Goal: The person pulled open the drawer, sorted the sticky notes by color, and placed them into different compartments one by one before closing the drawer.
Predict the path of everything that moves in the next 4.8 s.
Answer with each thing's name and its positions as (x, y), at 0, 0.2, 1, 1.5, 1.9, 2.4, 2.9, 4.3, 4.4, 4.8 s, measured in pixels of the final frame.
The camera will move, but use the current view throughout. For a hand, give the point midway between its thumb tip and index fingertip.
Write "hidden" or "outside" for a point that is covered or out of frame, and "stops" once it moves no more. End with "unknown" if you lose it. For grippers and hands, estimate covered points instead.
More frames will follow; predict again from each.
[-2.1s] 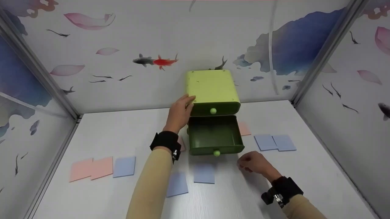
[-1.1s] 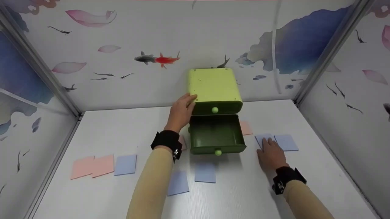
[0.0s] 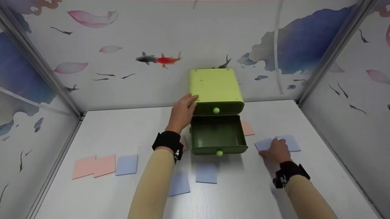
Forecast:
blue sticky note pad: (264, 145) (265, 145) (263, 146) (262, 138) (258, 129) (245, 124) (229, 132) (223, 139) stops
right hand: (269, 150) (269, 148) (272, 139) (269, 130) (266, 120) (251, 115) (231, 124) (229, 135) stops

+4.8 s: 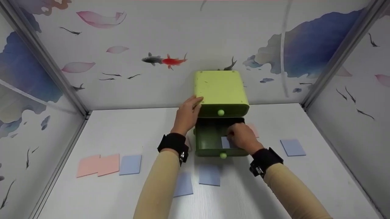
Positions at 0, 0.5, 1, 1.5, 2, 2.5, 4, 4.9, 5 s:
blue sticky note pad: (292, 147) (292, 147) (292, 147) (293, 143) (287, 145) (284, 148) (279, 153) (271, 145) (271, 143)
right hand: (231, 136) (241, 129) (266, 133) (284, 148) (283, 150) (286, 151) (286, 146) (278, 135) (277, 133)

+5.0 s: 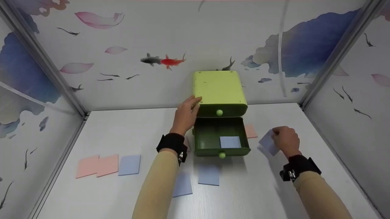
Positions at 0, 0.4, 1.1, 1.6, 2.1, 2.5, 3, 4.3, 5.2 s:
blue sticky note pad: (269, 142) (265, 135) (252, 127) (237, 131) (212, 138) (205, 141) (204, 143) (204, 143) (208, 143)
right hand: (275, 133) (272, 125) (256, 118) (239, 122) (213, 132) (206, 134) (205, 137) (207, 139) (208, 141)

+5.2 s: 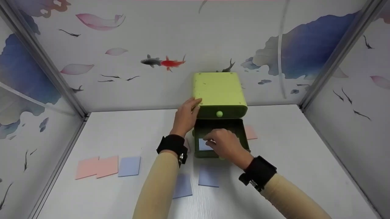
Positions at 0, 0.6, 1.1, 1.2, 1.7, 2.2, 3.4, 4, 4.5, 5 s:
blue sticky note pad: (208, 177) (208, 177) (208, 177) (208, 177) (204, 179) (205, 184) (207, 185) (209, 187) stops
right hand: (208, 143) (202, 162) (206, 179) (208, 180) (208, 179) (208, 182) (209, 185) (208, 178) stops

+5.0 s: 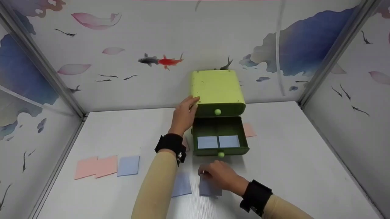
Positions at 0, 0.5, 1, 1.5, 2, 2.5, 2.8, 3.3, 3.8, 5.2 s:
blue sticky note pad: (210, 186) (213, 176) (214, 156) (210, 134) (209, 134) (206, 141) (204, 142) (203, 143) (203, 142) (209, 142)
right hand: (205, 175) (206, 165) (209, 146) (207, 127) (206, 125) (205, 133) (204, 136) (207, 138) (206, 136) (193, 159)

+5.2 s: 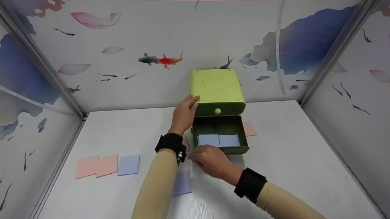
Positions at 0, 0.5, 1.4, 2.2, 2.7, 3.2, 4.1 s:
blue sticky note pad: (182, 184) (182, 184) (181, 185) (187, 187) (191, 183) (202, 175) (219, 145)
right hand: (193, 159) (191, 178) (186, 183) (191, 180) (197, 176) (204, 166) (224, 136)

